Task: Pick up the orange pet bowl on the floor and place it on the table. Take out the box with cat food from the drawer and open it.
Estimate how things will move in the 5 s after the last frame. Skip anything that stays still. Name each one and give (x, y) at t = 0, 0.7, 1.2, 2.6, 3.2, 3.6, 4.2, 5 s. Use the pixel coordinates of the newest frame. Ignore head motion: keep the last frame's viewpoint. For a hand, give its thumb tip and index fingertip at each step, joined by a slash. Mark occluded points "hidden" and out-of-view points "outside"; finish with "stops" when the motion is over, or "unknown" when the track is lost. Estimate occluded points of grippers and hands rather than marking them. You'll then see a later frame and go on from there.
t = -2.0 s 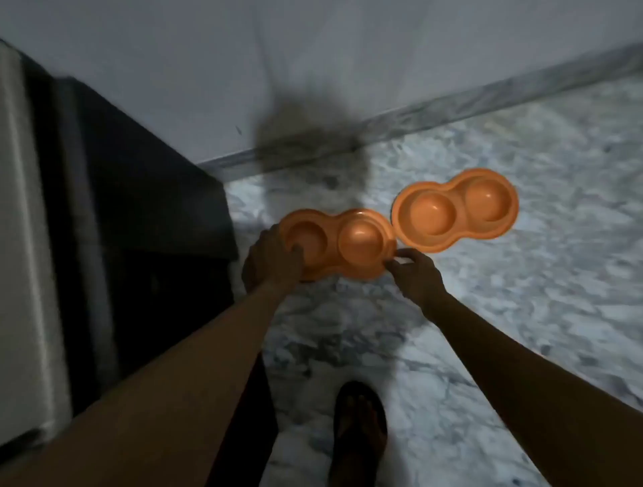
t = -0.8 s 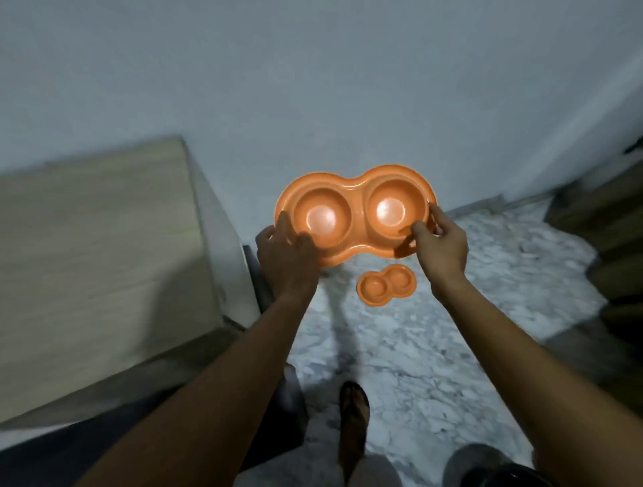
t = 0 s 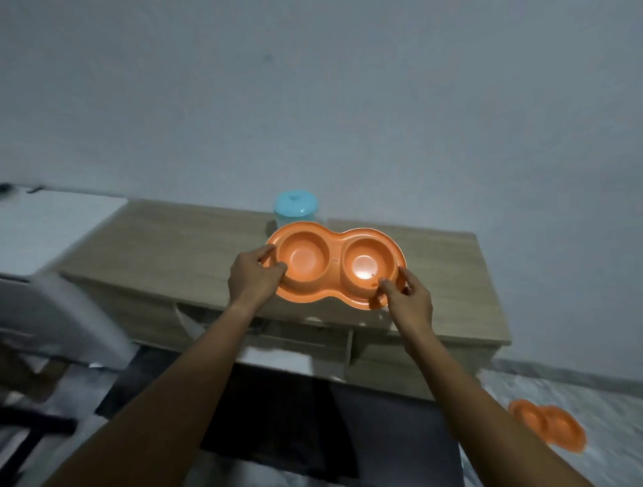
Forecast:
orange double pet bowl: (336, 265) (232, 268) stops
clear plastic cat food box: hidden hidden hidden (233, 330) (161, 318) (146, 244) (163, 243) (170, 237)
clear box lid with blue rim: hidden hidden hidden (229, 324) (156, 311) (138, 235) (156, 233) (164, 228)
left hand: (285, 263)/(274, 245) (182, 259)/(180, 249) (187, 255)/(187, 249) (216, 329)/(213, 331) (141, 302)/(133, 326) (121, 225)/(134, 243) (149, 232)/(150, 236) (177, 218)/(176, 230)
right hand: (380, 277)/(398, 267) (252, 269)/(274, 265) (252, 268)/(273, 267) (251, 335)/(244, 338) (179, 323)/(179, 320) (162, 231)/(167, 242) (184, 234)/(185, 239) (158, 238)/(158, 247)

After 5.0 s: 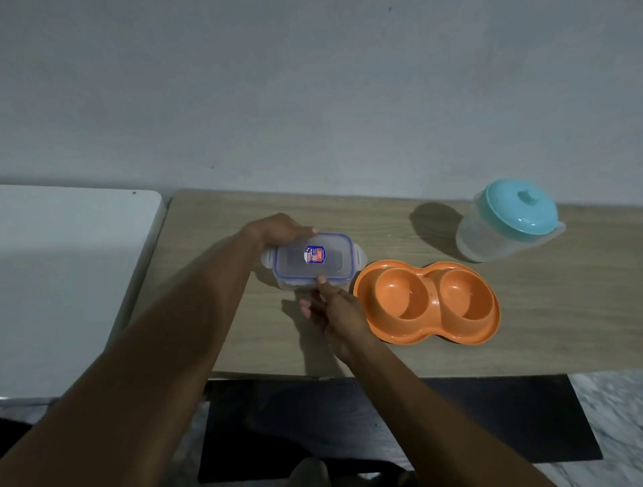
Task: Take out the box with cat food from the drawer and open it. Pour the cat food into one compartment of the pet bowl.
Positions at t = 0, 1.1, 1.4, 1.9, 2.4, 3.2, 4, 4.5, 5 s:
clear plastic cat food box: (314, 264) (316, 256) (316, 256) (316, 256) (352, 248) (474, 274) stops
clear box lid with blue rim: (314, 256) (310, 273) (311, 312) (304, 321) stops
left hand: (320, 232)/(308, 247) (305, 271)/(301, 261) (298, 349)/(300, 333) (285, 270)/(270, 260) (320, 256)/(319, 258) (424, 340)/(398, 281) (419, 333)/(394, 277) stops
right hand: (318, 278)/(311, 288) (345, 286)/(333, 289) (335, 313)/(333, 297) (333, 311)/(341, 292) (397, 243)/(394, 245) (498, 268)/(516, 240) (478, 273)/(502, 233) (480, 272)/(505, 233) (483, 270)/(508, 229)

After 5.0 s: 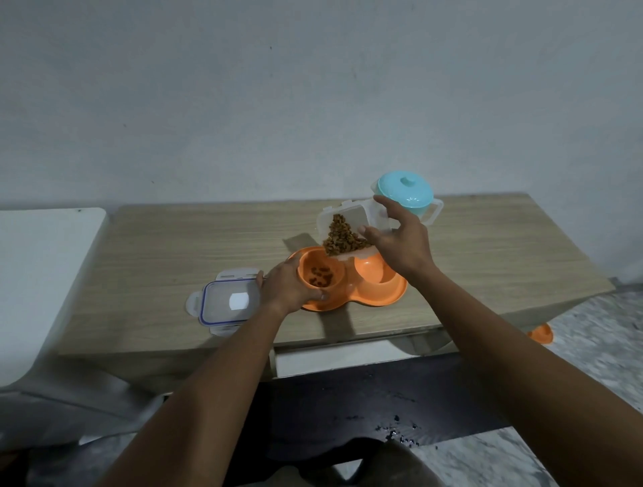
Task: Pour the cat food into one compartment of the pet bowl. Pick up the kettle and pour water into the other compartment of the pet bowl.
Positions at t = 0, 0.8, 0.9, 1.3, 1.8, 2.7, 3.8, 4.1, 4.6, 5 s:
orange double pet bowl: (350, 279) (349, 280) (349, 280) (349, 279) (348, 276) (348, 274) (373, 271) stops
clear plastic cat food box: (352, 229) (351, 233) (352, 233) (354, 232) (325, 218) (306, 218) stops
clear pitcher with turquoise lid: (403, 201) (403, 201) (403, 201) (403, 201) (403, 201) (403, 201) (398, 205) (407, 204) (437, 216) (443, 220)
left hand: (330, 293)/(312, 255) (331, 294)/(312, 256) (331, 293)/(312, 256) (332, 294)/(312, 255) (331, 293)/(311, 256) (330, 295)/(306, 257) (364, 284)/(328, 246) stops
right hand: (359, 227)/(376, 196) (356, 230)/(373, 200) (356, 231)/(374, 200) (364, 225)/(382, 201) (354, 208)/(352, 204) (328, 212)/(333, 214) (428, 190)/(421, 210) (432, 183)/(431, 200) (437, 189)/(477, 192) (432, 201)/(472, 193)

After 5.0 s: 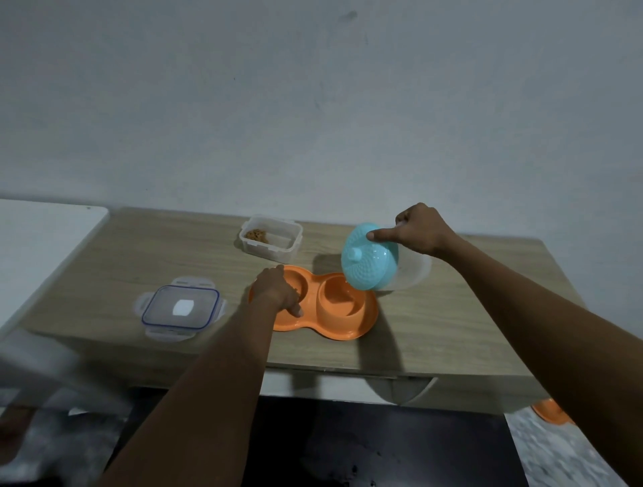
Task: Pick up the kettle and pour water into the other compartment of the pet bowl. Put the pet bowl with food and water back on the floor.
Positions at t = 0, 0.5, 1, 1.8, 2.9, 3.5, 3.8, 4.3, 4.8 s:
orange double pet bowl: (313, 302) (314, 302) (314, 302) (314, 302) (313, 301) (313, 304) (314, 305) (313, 303) (345, 293)
clear pitcher with turquoise lid: (384, 257) (386, 260) (386, 261) (388, 258) (390, 255) (364, 230) (353, 228) (349, 232) (349, 232)
left hand: (302, 313)/(277, 266) (301, 313)/(276, 266) (301, 313)/(276, 266) (301, 313)/(277, 266) (301, 313)/(277, 265) (300, 316)/(277, 265) (301, 314)/(276, 266) (270, 289)/(268, 292) (297, 275)/(303, 277)
right hand: (369, 236)/(412, 232) (365, 243)/(408, 236) (364, 242)/(406, 237) (365, 239)/(407, 233) (372, 235)/(417, 226) (381, 205)/(410, 222) (376, 209)/(377, 227) (368, 293)/(372, 304) (402, 293)/(408, 297)

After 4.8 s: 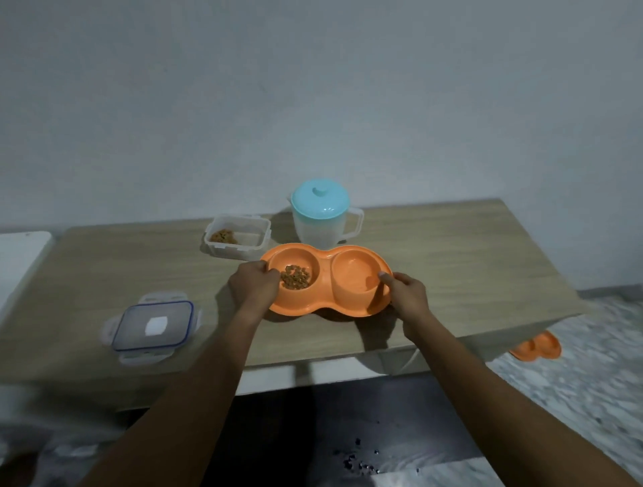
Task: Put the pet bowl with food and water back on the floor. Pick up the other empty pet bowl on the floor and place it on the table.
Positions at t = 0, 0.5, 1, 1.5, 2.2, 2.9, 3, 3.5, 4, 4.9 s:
orange double pet bowl: (325, 280) (570, 249) outside outside (486, 334) (495, 335) (495, 335) (495, 335) (495, 335) hidden
orange double pet bowl: (535, 347) (535, 347) (535, 347) (535, 347) (535, 347) (535, 347) (532, 340) (536, 341) (627, 283) (466, 278)
left hand: (273, 272)/(280, 273) (489, 238)/(474, 235) outside (595, 275)/(585, 277) (460, 342)/(459, 341) (517, 334)/(502, 328) (524, 337)/(508, 332) (527, 340)/(516, 335) (626, 277)/(602, 268) (482, 318)/(415, 279)
right hand: (381, 272)/(387, 274) (603, 242)/(597, 240) outside outside (501, 335)/(501, 336) (531, 333)/(531, 330) (542, 334)/(546, 332) (561, 341)/(571, 340) outside (514, 275)/(512, 263)

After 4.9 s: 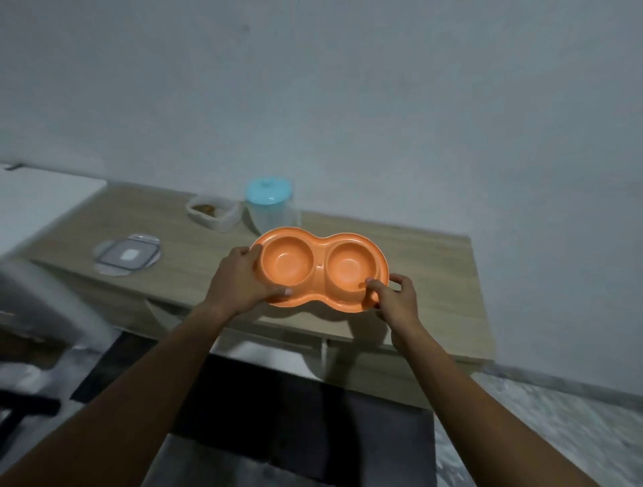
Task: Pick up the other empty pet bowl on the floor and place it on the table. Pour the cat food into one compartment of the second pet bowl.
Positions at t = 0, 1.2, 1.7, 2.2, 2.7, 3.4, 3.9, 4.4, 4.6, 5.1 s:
orange double pet bowl: (320, 269) (191, 257) (192, 257) (187, 257) stops
clear plastic cat food box: (214, 211) (214, 211) (211, 214) (211, 215) (203, 214) (198, 220) (196, 220) stops
left hand: (295, 293)/(271, 256) (161, 271)/(172, 247) (162, 276)/(175, 245) (157, 276)/(176, 243) (164, 271)/(183, 236) stops
right hand: (365, 278)/(384, 274) (213, 234)/(233, 235) (219, 209)/(225, 224) (213, 210)/(222, 210) (205, 213)/(212, 202) (192, 222)/(209, 207) (189, 223)/(207, 205) stops

